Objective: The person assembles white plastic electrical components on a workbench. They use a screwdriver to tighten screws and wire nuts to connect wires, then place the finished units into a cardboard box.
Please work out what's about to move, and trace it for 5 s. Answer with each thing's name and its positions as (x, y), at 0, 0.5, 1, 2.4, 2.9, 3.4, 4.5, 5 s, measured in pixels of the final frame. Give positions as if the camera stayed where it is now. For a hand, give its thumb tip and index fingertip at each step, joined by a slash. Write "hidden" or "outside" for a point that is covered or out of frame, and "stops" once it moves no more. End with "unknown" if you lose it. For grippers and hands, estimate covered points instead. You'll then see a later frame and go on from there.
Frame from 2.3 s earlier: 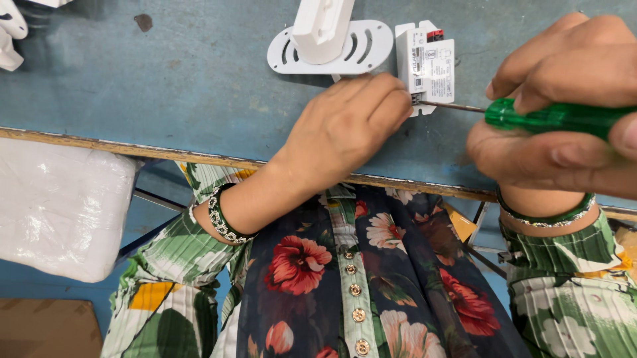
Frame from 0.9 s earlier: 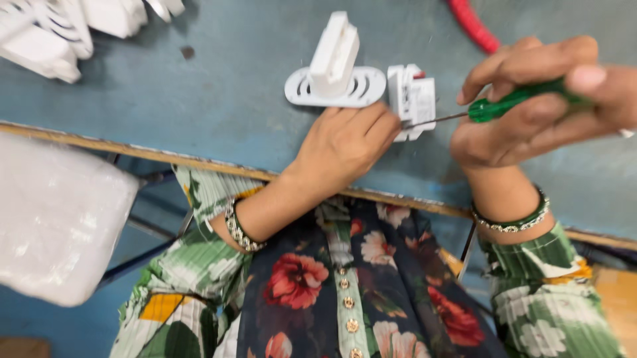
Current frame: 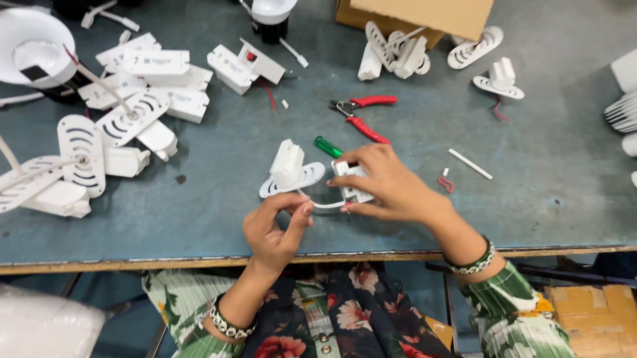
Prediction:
white slotted plate with adapter and wires: (475, 48) (475, 48) (475, 48) (478, 55) (481, 55) (344, 174) (278, 175) (102, 355)
white slotted plate with crosswise adapter and wires: (500, 80) (500, 80) (500, 80) (500, 80) (500, 80) (500, 80) (447, 113) (416, 138)
left hand: (306, 203)/(302, 198) (318, 202)/(314, 198) (332, 204)/(328, 199) (336, 205)/(334, 201) (334, 207)/(333, 204) (323, 212)/(306, 189) (297, 201)/(297, 180) (283, 202)/(291, 181)

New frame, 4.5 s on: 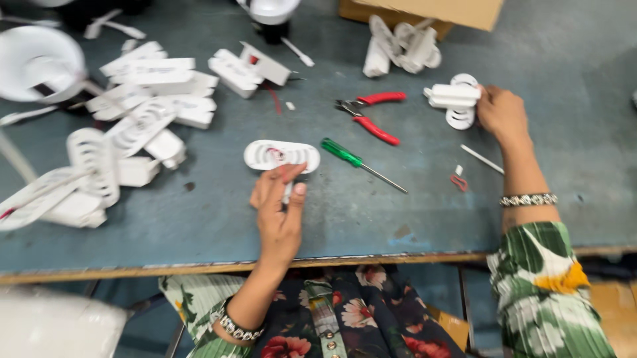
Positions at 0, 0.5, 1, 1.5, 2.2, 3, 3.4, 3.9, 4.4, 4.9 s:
white slotted plate with adapter and wires: (282, 159) (195, 240) (241, 218) (247, 237) (287, 196) (292, 200) (294, 199) (292, 201) (281, 203) (277, 204)
white slotted plate with crosswise adapter and wires: (456, 98) (424, 121) (387, 148) (341, 181) (327, 195) (337, 196) outside (585, 79) (428, 141) (428, 141)
left hand: (304, 188)/(303, 168) (289, 189)/(297, 168) (301, 195)/(291, 172) (288, 213)/(267, 190) (275, 215)/(269, 195) (276, 221)/(273, 203) (280, 221)/(277, 202) (282, 225)/(278, 205) (273, 227)/(268, 208) (271, 228)/(266, 209)

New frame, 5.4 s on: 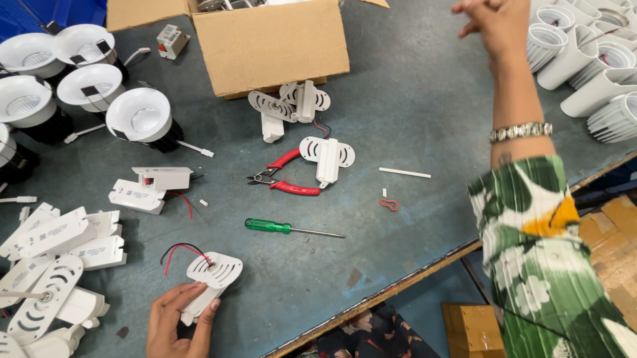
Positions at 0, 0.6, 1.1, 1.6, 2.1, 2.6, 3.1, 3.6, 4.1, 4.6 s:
white slotted plate with adapter and wires: (211, 277) (207, 285) (208, 286) (212, 281) (233, 222) stops
white slotted plate with crosswise adapter and wires: (327, 157) (328, 160) (323, 161) (320, 166) (337, 145) stops
left hand: (215, 303)/(203, 288) (198, 299)/(173, 289) (218, 309)/(206, 282) (241, 270)/(239, 257) (406, 249)/(403, 242) (414, 220)/(415, 214) (414, 223)/(413, 217) (397, 219)/(397, 213) (414, 212)/(415, 207) (415, 211)/(417, 206)
right hand: (456, 8)/outside (327, 145)/(331, 140) (319, 165)/(315, 146) (323, 161)/(321, 145) (396, 73)/(386, 78) (451, 38)/(433, 50) (442, 38)/(422, 51) (490, 22)/(456, 12) (420, 59)/(419, 56) (417, 62)/(418, 60)

